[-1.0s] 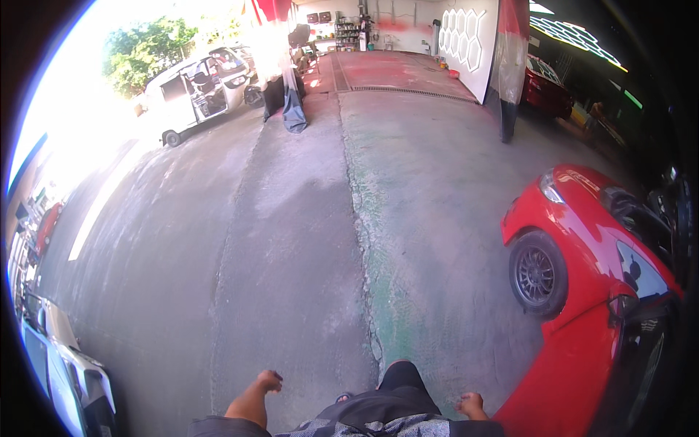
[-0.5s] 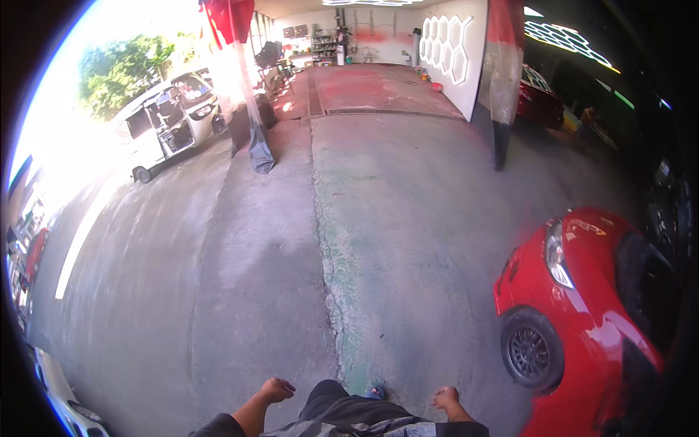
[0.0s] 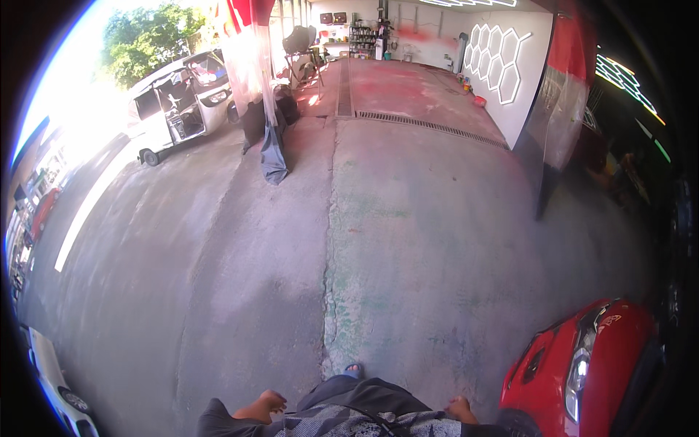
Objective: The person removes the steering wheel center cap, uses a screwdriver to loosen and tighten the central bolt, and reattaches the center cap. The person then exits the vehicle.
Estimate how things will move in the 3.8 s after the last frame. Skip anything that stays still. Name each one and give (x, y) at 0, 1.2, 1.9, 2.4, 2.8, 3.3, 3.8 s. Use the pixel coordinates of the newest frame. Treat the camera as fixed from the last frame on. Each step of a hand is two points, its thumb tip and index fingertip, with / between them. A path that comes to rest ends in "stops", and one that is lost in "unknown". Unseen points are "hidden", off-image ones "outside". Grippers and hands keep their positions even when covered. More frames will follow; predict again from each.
left hand: (286, 405)/(286, 400) (347, 143)/(346, 145) (352, 116)/(349, 118) (350, 84)/(348, 85) (357, 82)/(357, 84) (352, 71)/(351, 73) (353, 63)/(351, 64)
right hand: (447, 402)/(449, 399) (425, 155)/(426, 157) (403, 92)/(404, 92) (403, 98)/(406, 98) (396, 82)/(398, 82) (389, 73)/(390, 73) (380, 65)/(381, 65)

